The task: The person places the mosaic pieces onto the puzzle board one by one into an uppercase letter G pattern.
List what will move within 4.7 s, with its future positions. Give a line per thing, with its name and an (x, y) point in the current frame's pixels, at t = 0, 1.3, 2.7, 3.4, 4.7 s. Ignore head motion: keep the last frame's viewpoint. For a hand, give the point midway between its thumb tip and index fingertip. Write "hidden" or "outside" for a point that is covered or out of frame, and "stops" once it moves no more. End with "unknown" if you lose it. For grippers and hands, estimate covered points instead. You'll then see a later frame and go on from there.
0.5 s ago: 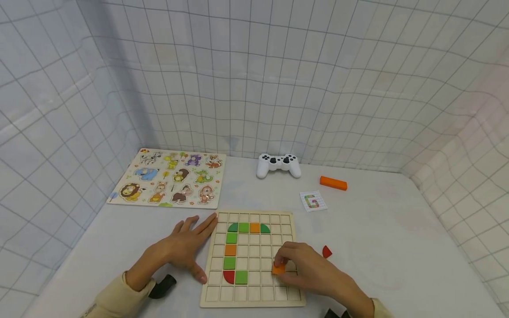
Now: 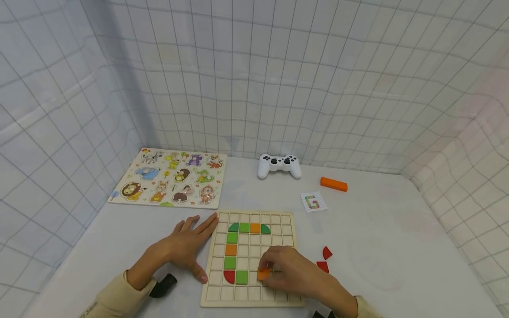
right hand: (254, 276) (246, 280) (275, 269) (317, 252) (313, 249)

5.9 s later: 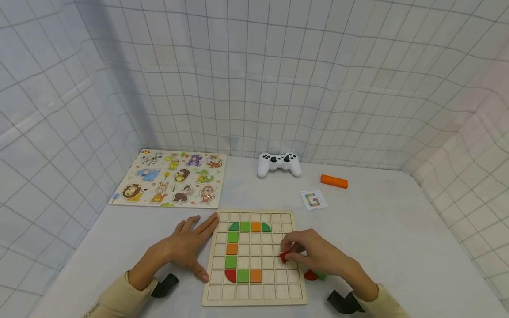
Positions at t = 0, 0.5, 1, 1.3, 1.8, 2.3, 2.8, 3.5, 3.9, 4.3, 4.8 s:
red quarter-circle mosaic tile: (284, 256) (271, 262) (270, 264) (269, 266) (268, 275) stops
right hand: (275, 257) (261, 260) (259, 265) (258, 266) (257, 276) (257, 276) (255, 276) (256, 277) (276, 268) (298, 264) (312, 262)

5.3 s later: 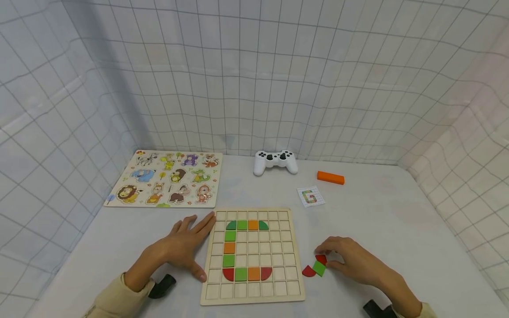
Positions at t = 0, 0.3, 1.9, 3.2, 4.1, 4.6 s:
light green square mosaic tile: (319, 269) (319, 269) (308, 262) (266, 259) stops
right hand: (312, 260) (313, 259) (299, 263) (259, 264) stops

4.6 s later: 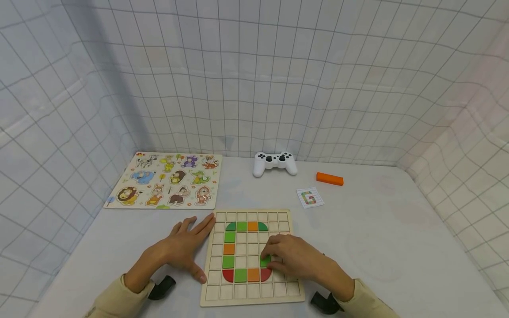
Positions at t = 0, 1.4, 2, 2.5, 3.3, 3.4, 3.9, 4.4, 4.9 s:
red quarter-circle mosaic tile: (321, 258) (321, 258) (321, 258) (318, 254) (292, 235) (288, 234) (271, 241) (264, 243) (263, 248)
right hand: (256, 264) (299, 255) (310, 260) (306, 257) (282, 236) (277, 235) (262, 240) (254, 244) (252, 247)

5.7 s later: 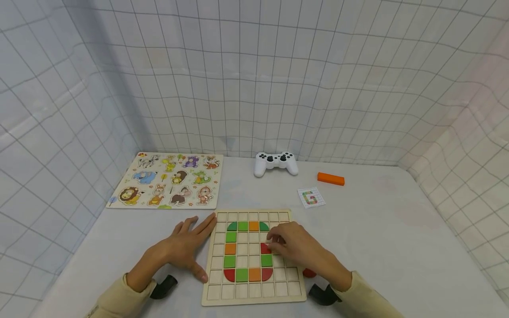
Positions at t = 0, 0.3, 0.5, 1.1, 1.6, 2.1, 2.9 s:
red quarter-circle mosaic tile: (309, 274) (309, 274) (309, 274) (308, 269) (309, 265) (301, 251) hidden
right hand: (260, 245) (275, 251) (285, 258) (299, 268) (300, 270) (288, 251) unknown

